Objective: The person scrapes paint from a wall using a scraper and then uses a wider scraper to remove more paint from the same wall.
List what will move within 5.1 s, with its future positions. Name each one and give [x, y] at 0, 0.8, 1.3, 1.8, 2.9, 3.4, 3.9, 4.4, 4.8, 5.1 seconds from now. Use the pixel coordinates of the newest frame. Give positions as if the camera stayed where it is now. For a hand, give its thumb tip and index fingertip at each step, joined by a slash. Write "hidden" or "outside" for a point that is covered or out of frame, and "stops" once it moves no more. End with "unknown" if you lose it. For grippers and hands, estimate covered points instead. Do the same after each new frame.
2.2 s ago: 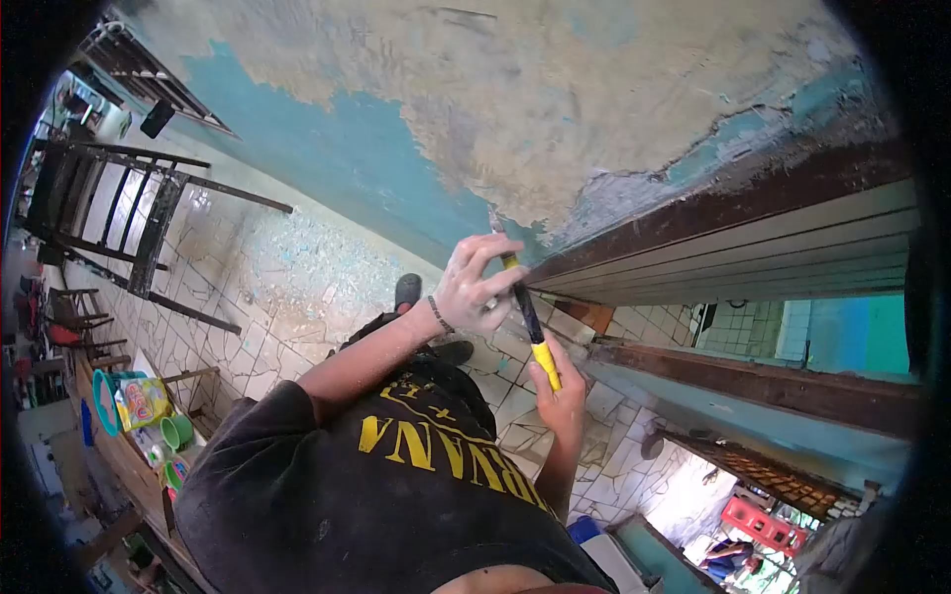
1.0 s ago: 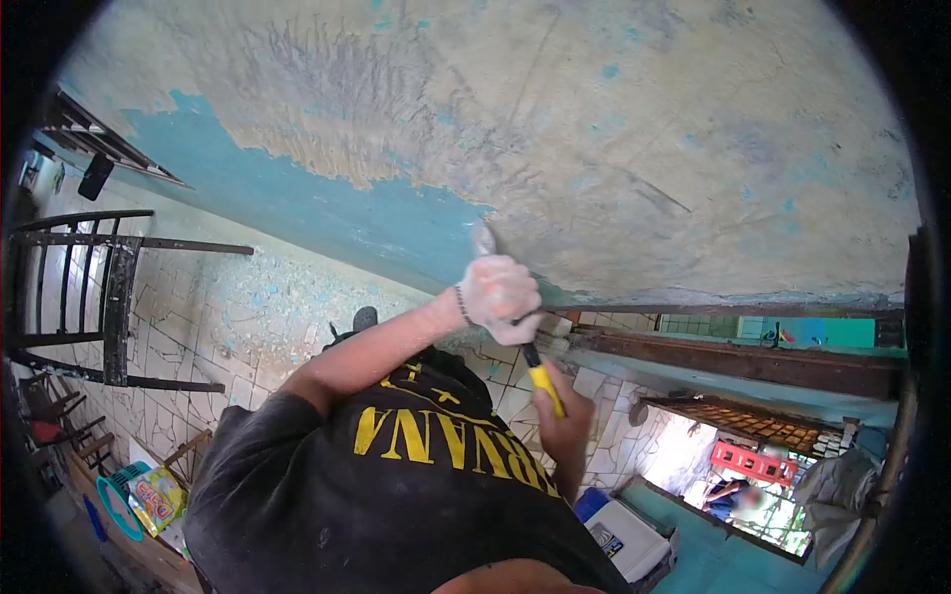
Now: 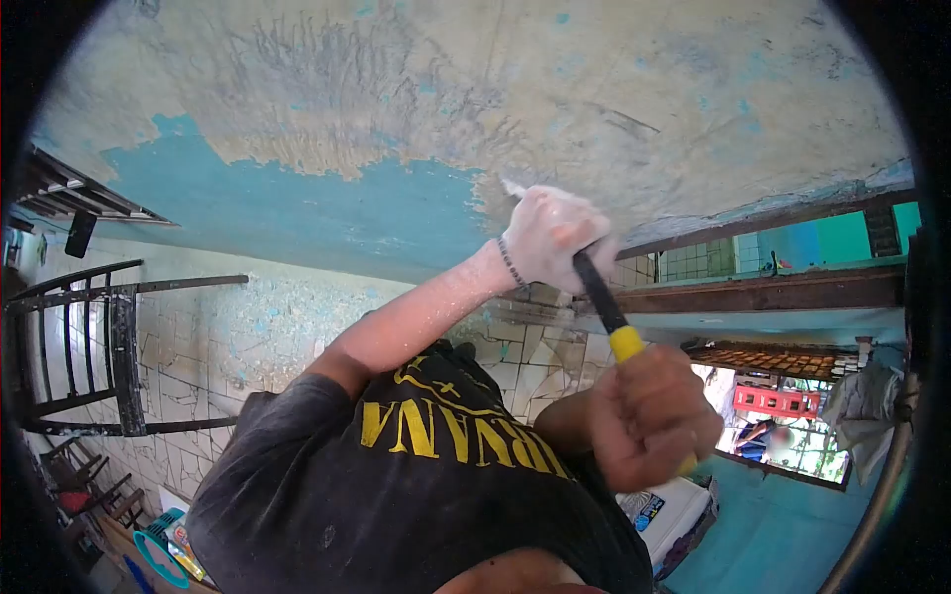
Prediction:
yellow and black paint scraper: [599, 294] [553, 296] [581, 303] [593, 308] [563, 299] [556, 291] [553, 291] [553, 296] [567, 300] [574, 300]
left hand: [602, 246]/[575, 248] [561, 241]/[538, 250] [584, 246]/[559, 253] [594, 240]/[568, 248] [571, 238]/[548, 248] [565, 236]/[540, 249] [568, 244]/[540, 255] [561, 249]/[535, 258] [575, 252]/[551, 258] [576, 253]/[555, 258]
right hand: [680, 434]/[653, 428] [590, 445]/[583, 431] [626, 448]/[613, 440] [599, 460]/[616, 447] [582, 435]/[586, 419] [566, 392]/[578, 396] [573, 399]/[572, 392] [581, 393]/[583, 392] [590, 423]/[590, 411] [594, 399]/[605, 401]

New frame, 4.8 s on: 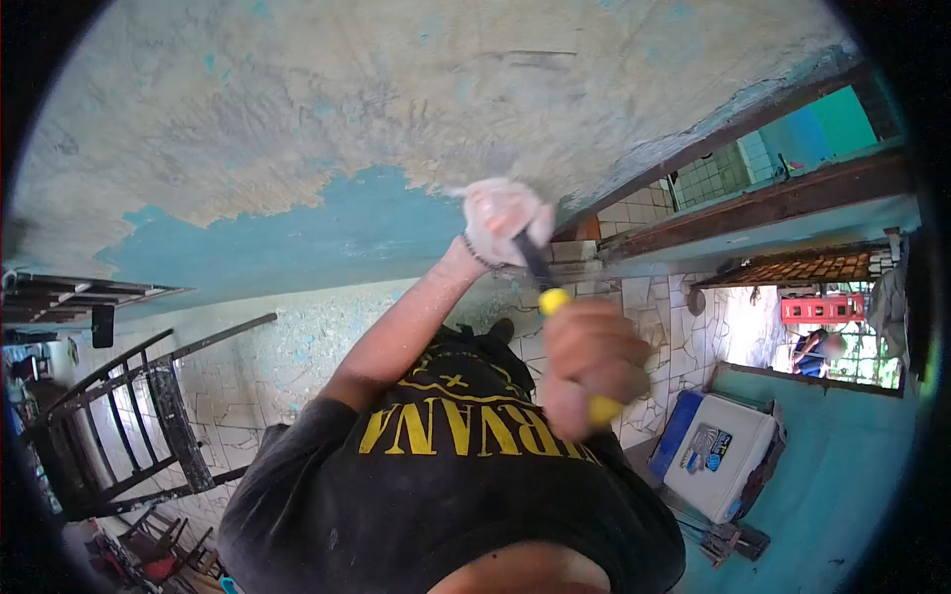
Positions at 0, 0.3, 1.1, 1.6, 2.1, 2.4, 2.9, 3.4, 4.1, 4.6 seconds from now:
yellow and black paint scraper: [538, 266] [547, 264] [501, 270] [505, 267] [511, 272] [549, 278] [560, 296] [558, 290] [491, 267] [495, 263]
left hand: [547, 210]/[523, 224] [548, 211]/[526, 222] [520, 223]/[497, 236] [524, 236]/[499, 238] [529, 229]/[501, 235] [558, 219]/[526, 228] [567, 225]/[535, 237] [566, 218]/[532, 228] [513, 213]/[484, 228] [512, 220]/[488, 233]
right hand: [571, 403]/[578, 386] [581, 372]/[598, 370] [503, 354]/[524, 353] [514, 358]/[528, 353] [521, 373]/[538, 362] [581, 417]/[584, 407] [595, 452]/[600, 430] [586, 452]/[598, 425] [508, 399]/[532, 388] [508, 366]/[524, 357]

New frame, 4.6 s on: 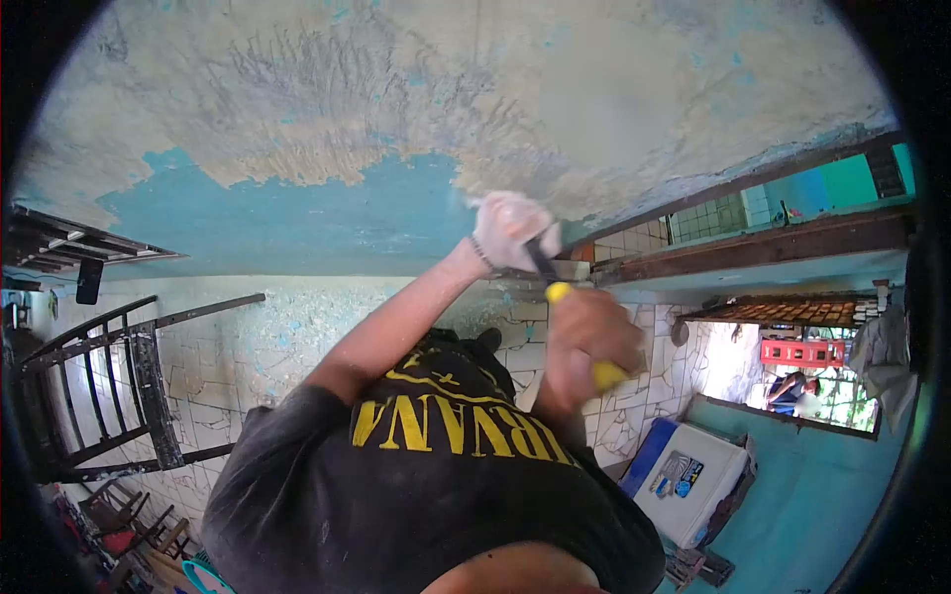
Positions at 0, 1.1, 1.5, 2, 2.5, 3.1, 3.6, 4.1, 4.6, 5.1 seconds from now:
yellow and black paint scraper: [544, 266] [552, 270] [550, 270] [560, 273] [564, 279] [545, 278] [541, 275] [544, 272] [572, 277] [576, 271]
left hand: [551, 229]/[528, 238] [566, 226]/[544, 237] [561, 226]/[543, 237] [571, 231]/[549, 243] [572, 236]/[552, 245] [556, 234]/[538, 245] [551, 247]/[534, 251] [546, 236]/[533, 244] [568, 234]/[551, 244] [572, 231]/[554, 241]
right hand: [570, 360]/[574, 355] [555, 353]/[573, 353] [548, 354]/[567, 352] [566, 356]/[570, 347] [580, 374]/[585, 367] [548, 360]/[563, 355] [544, 329]/[555, 338] [552, 326]/[562, 330] [589, 345]/[599, 346] [594, 343]/[603, 347]

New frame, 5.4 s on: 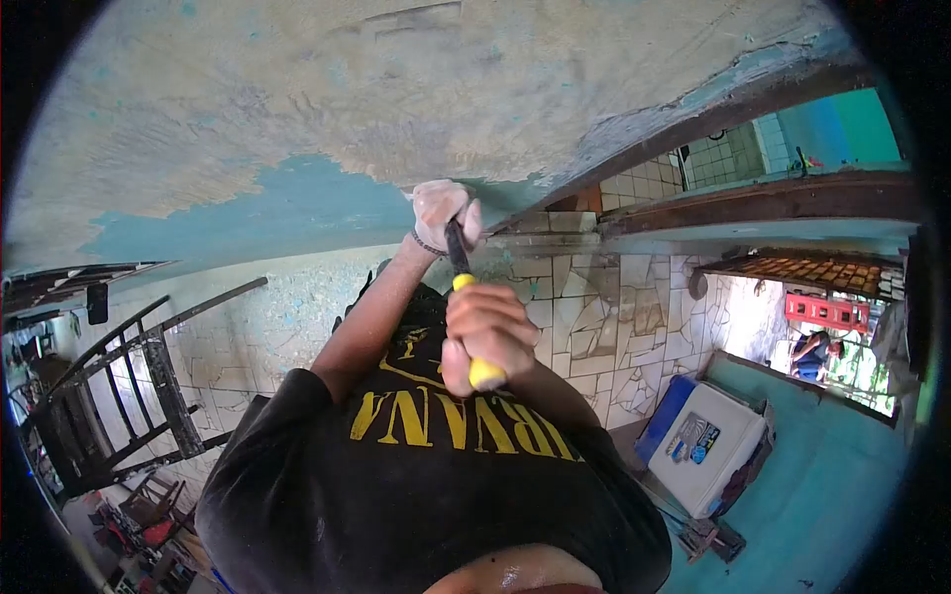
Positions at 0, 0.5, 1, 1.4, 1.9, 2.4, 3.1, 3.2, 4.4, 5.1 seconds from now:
yellow and black paint scraper: [458, 251] [433, 250] [396, 260] [365, 279] [347, 307] [323, 299] [287, 305] [296, 307] [215, 291] [269, 266]
left hand: [475, 203]/[455, 215] [454, 193]/[431, 212] [433, 187]/[410, 205] [417, 194]/[383, 213] [414, 199]/[380, 219] [387, 188]/[353, 213] [339, 207]/[325, 219] [354, 219]/[332, 233] [321, 217]/[301, 216] [343, 224]/[321, 225]
right hand: [447, 342]/[466, 342] [426, 359]/[450, 359] [390, 395]/[392, 395] [307, 451]/[353, 459] [297, 496]/[350, 506] [311, 514]/[334, 492] [262, 453]/[289, 457] [277, 462]/[302, 461] [139, 499]/[176, 485] [209, 392]/[233, 401]

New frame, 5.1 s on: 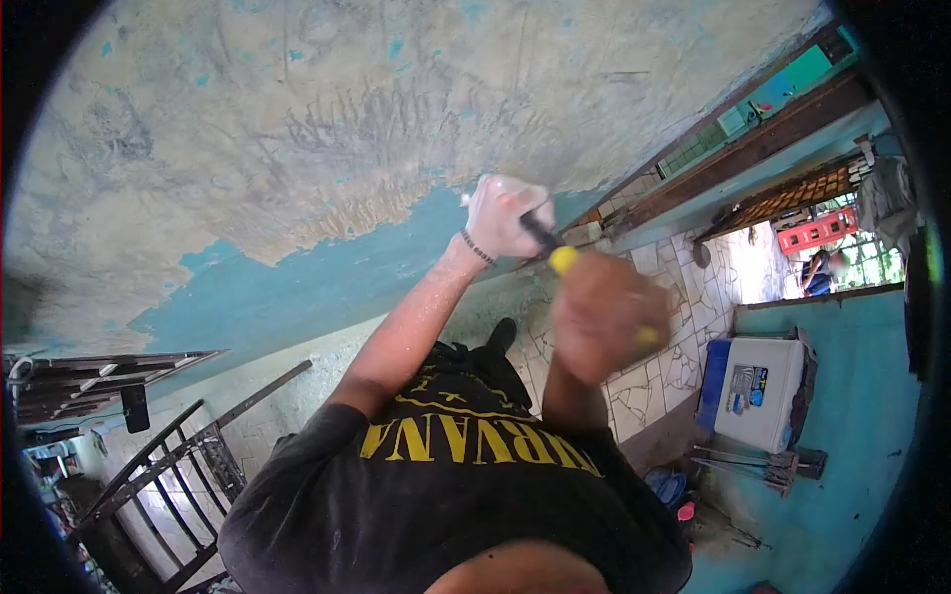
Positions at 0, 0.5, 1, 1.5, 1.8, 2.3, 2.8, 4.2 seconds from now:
yellow and black paint scraper: [542, 236] [576, 248] [569, 241] [565, 243] [547, 245] [538, 256] [542, 244] [495, 265]
left hand: [545, 217]/[527, 220] [567, 211]/[546, 215] [560, 204]/[542, 208] [557, 219]/[543, 218] [539, 215]/[523, 222] [538, 215]/[514, 219] [540, 208]/[510, 212] [512, 217]/[487, 223]
right hand: [600, 304]/[599, 319] [680, 372]/[648, 379] [666, 350]/[652, 352] [673, 359]/[649, 363] [635, 328]/[612, 347] [633, 359]/[619, 379] [661, 371]/[629, 380] [546, 415]/[538, 407]

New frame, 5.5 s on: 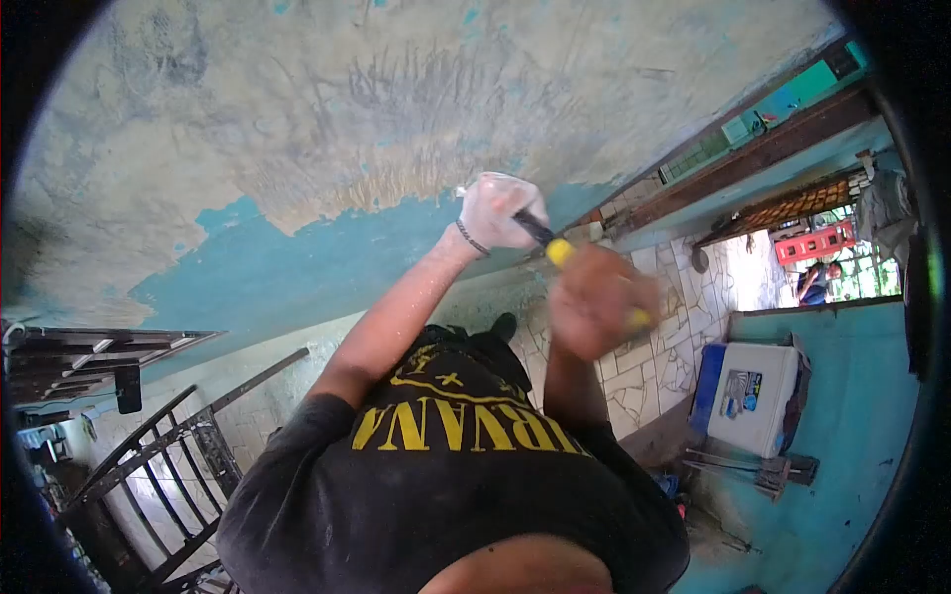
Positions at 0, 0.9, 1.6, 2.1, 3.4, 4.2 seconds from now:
yellow and black paint scraper: [538, 230] [545, 232] [541, 228] [526, 231] [511, 250] [486, 247]
left hand: [541, 215]/[525, 219] [542, 216]/[528, 217] [540, 219]/[525, 219] [531, 214]/[516, 215] [519, 224]/[502, 227] [493, 215]/[481, 221]
right hand: [603, 284]/[594, 302] [618, 286]/[614, 305] [603, 261]/[593, 282] [568, 282]/[568, 284] [547, 299]/[545, 306] [515, 293]/[520, 313]

